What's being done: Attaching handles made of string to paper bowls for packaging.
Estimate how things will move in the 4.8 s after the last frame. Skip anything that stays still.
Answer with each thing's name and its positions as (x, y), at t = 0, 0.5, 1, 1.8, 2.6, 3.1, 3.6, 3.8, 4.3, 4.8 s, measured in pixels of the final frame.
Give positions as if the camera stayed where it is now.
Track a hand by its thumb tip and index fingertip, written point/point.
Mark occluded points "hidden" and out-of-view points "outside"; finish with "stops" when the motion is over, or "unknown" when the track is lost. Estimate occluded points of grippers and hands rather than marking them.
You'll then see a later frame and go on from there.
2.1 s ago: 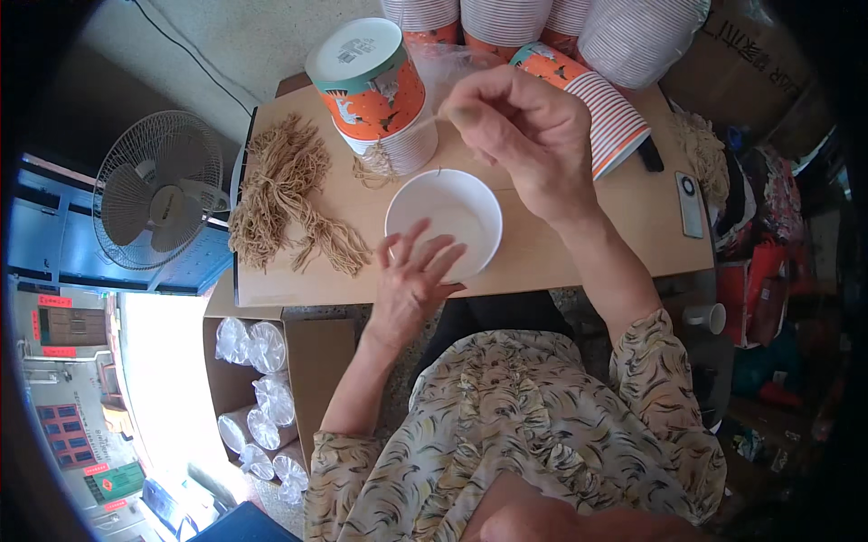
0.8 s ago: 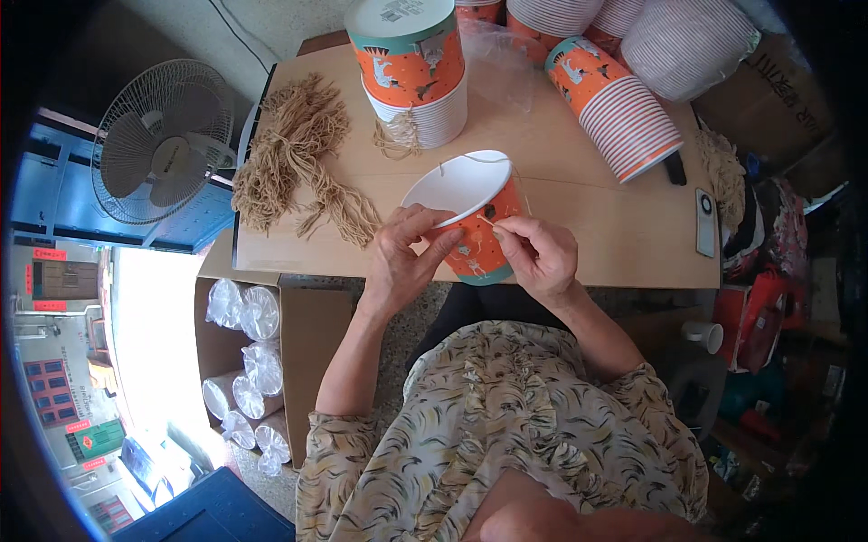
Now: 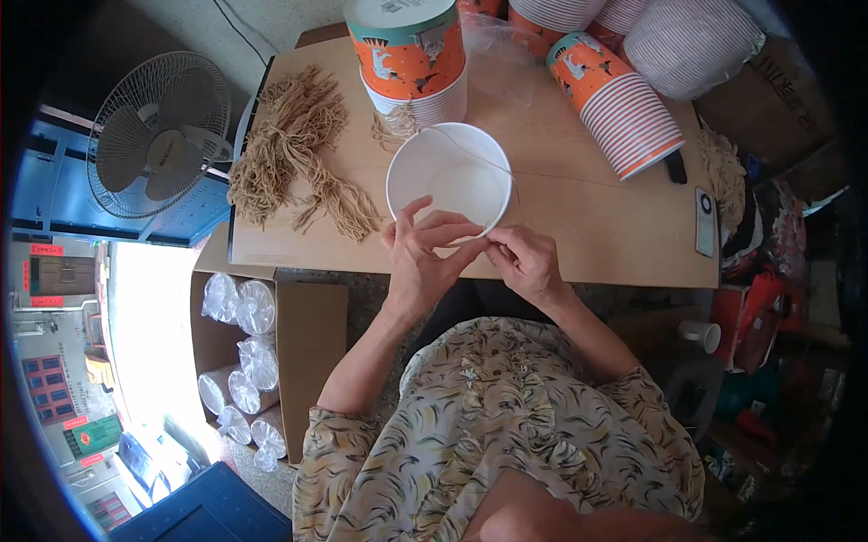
orange printed paper bowl: (449, 182) (456, 179) (507, 198) stops
piece of tan string: (510, 183) (497, 194) (479, 223) (493, 218) (510, 193) (511, 188) (507, 175) (505, 179) (502, 175) (497, 182)
left hand: (479, 247)/(477, 231) (478, 243)/(473, 234) (481, 216)/(489, 223) (496, 219)/(510, 225) (491, 205)/(498, 214) (498, 192)/(512, 205) (492, 181)/(499, 186) (492, 187)/(496, 187) (488, 190)/(489, 182) (490, 193)/(487, 188)
right hand: (486, 247)/(489, 235) (516, 205)/(508, 193) (485, 215)/(474, 203) (522, 222)/(517, 208) (531, 189)/(529, 188) (525, 187)/(526, 186) (521, 168)/(518, 170) (515, 167)/(512, 168) (499, 172)/(500, 177) (499, 178)/(499, 183)

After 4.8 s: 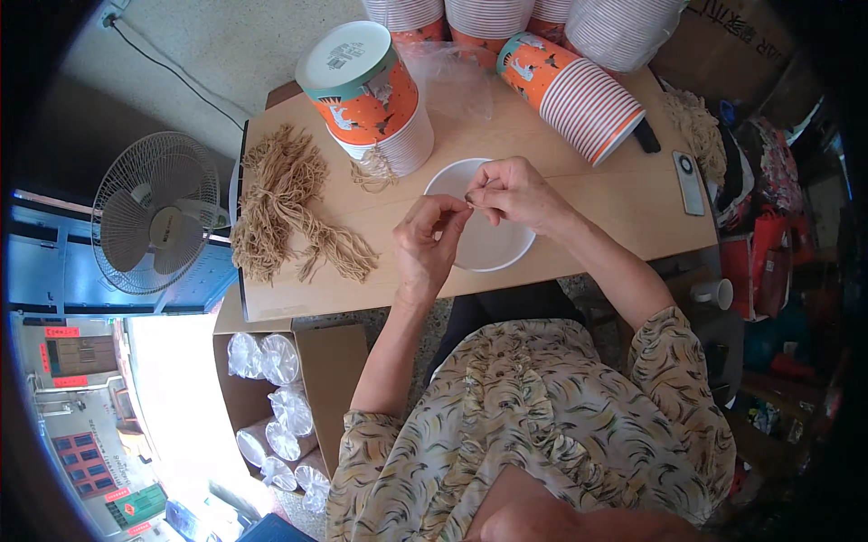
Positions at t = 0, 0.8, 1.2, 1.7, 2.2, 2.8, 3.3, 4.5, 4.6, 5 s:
piece of tan string: (471, 201) (469, 202) (476, 214) (482, 218) stops
left hand: (466, 213)/(462, 208) (454, 210)/(456, 206) (463, 215)/(465, 212) (472, 220)/(474, 215) (480, 224)/(479, 218) (480, 226)/(478, 218) (482, 230)/(478, 227) (480, 226)/(475, 205) stops
right hand: (471, 196)/(473, 201) (489, 186)/(479, 179) (486, 225)/(484, 211) (489, 221)/(488, 217) (490, 213)/(489, 219) (491, 217)/(484, 217) (494, 221)/(492, 221) (495, 209)/(496, 216) (494, 210)/(496, 218) (494, 212)/(487, 215)

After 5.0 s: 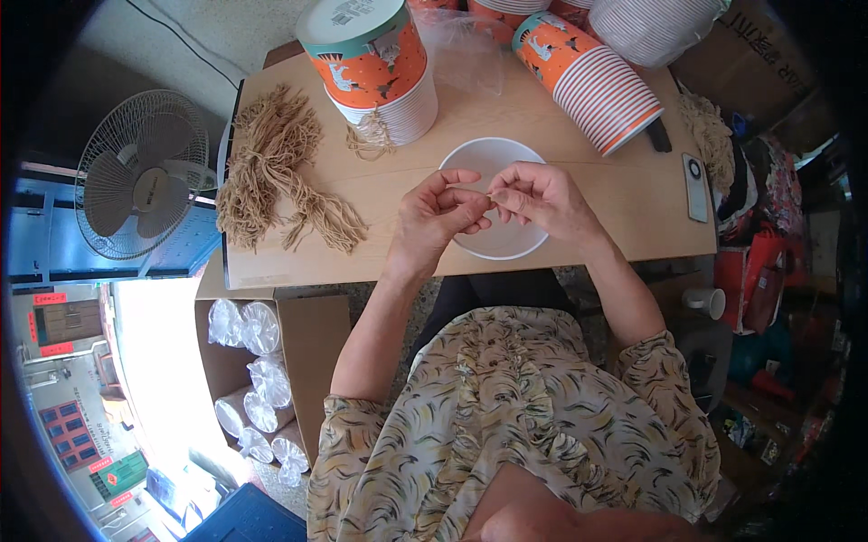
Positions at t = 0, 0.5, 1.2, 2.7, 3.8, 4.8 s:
orange printed paper bowl: (495, 196) (495, 196) (495, 196) (520, 72) outside (390, 41)
piece of tan string: (490, 198) (494, 198) (494, 177) (433, 88) (336, 49) (370, 122)
left hand: (479, 199)/(474, 177) (481, 202)/(475, 175) (489, 188)/(491, 186) (441, 157)/(454, 142) (278, 58)/(287, 29) (334, 107)/(342, 106)
right hand: (499, 192)/(491, 195) (502, 186)/(500, 194) (507, 182)/(508, 184) (592, 200)/(628, 37) outside (359, 35)/outside

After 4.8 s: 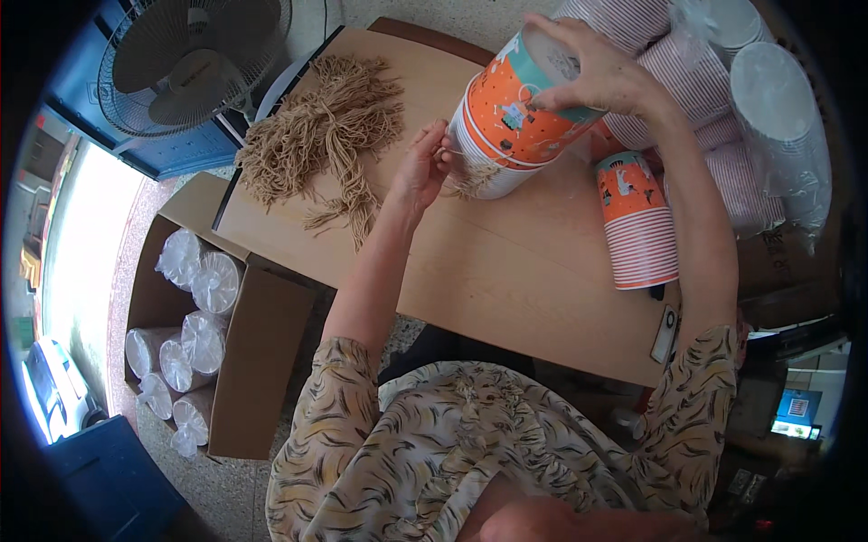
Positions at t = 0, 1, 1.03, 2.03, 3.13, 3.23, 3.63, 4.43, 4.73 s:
piece of tan string: (458, 157) (472, 168) (472, 168) (454, 175) hidden hidden hidden hidden hidden
orange printed paper bowl: hidden hidden hidden hidden (660, 277) (656, 297) (618, 273) (582, 275) (582, 275)
left hand: (437, 122)/(441, 125) (444, 121)/(453, 124) (443, 121)/(452, 124) (421, 150)/(424, 158) (636, 276)/(636, 270) (633, 273)/(632, 267) (553, 219)/(568, 199) (543, 459)/(543, 247) (567, 480)/(759, 423)
right hand: (543, 99)/(529, 18) (549, 104)/(527, 24) (548, 104)/(527, 24) (579, 113)/(592, 57) (651, 285)/(640, 287) (660, 309)/(651, 310) (600, 326)/(608, 332) (686, 432)/(698, 429) (721, 468)/(713, 485)

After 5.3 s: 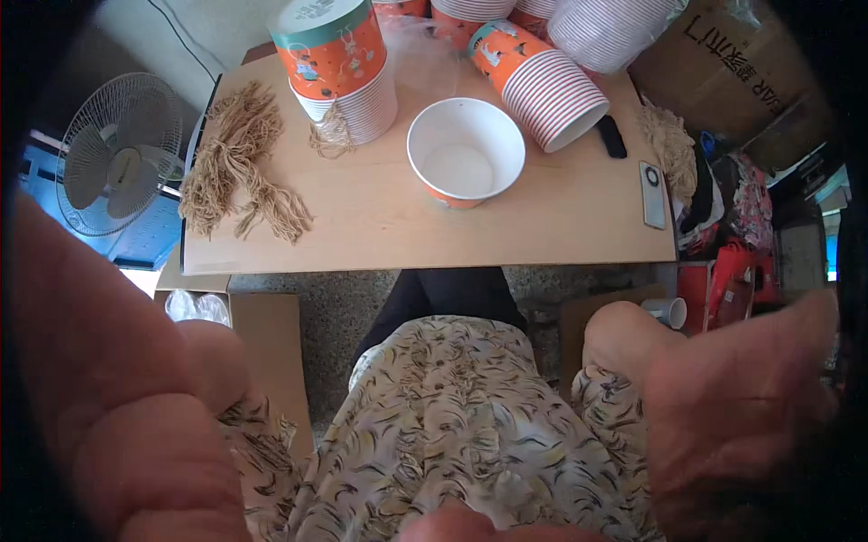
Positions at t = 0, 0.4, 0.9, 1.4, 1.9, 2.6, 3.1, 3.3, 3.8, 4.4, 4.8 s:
orange printed paper bowl: (465, 152) (465, 152) (465, 152) (465, 152) (465, 152) (465, 152) (465, 152) (465, 152) (465, 152) (465, 152) (436, 199)
piece of tan string: hidden hidden hidden hidden (294, 230) (428, 288) (448, 290) (449, 301) (443, 302) (496, 245) (456, 244)
right hand: (799, 431)/(753, 475) outside (633, 529)/outside (452, 225)/(447, 224) (450, 227)/(446, 226) (436, 296)/(433, 292) (445, 304)/(450, 295) (449, 297)/(451, 299) (446, 276)/(443, 268) (512, 221)/(512, 224) (466, 229)/(470, 235)

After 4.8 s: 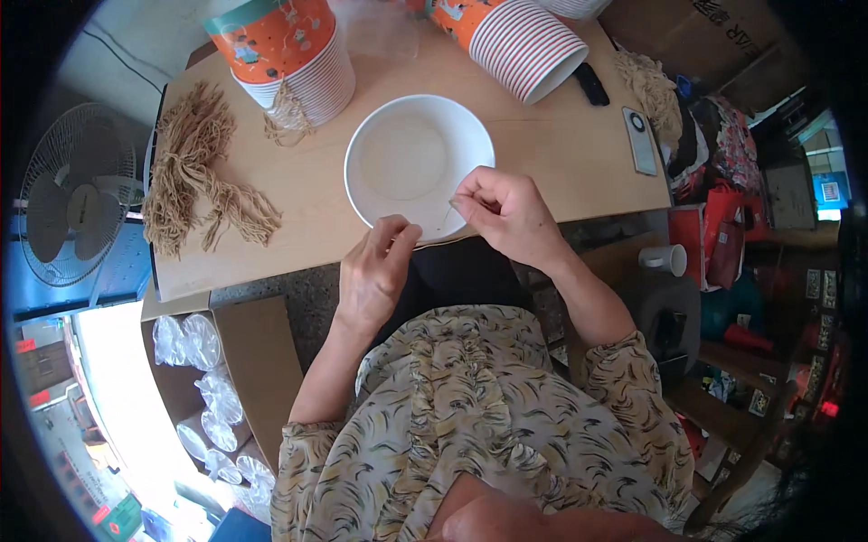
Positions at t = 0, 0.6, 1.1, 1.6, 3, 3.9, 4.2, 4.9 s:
orange printed paper bowl: (419, 168) (426, 174) (427, 159) (402, 154) (377, 151) stops
piece of tan string: (449, 217) (445, 229) (443, 241) (445, 232) (452, 200) (450, 213) (432, 202) (420, 205)
left hand: (404, 246)/(413, 229) (407, 253)/(418, 236) (422, 237)/(439, 224) (419, 218)/(432, 203) (437, 203)/(445, 220) (426, 214)/(435, 207) (422, 215)/(424, 198) (401, 200)/(406, 196)
right hand: (458, 198)/(463, 204) (451, 218)/(459, 221) (449, 213)/(455, 207) (440, 213)/(440, 215) (464, 207)/(458, 190) (458, 188)/(455, 188) (442, 195)/(441, 197) (444, 216)/(441, 200)

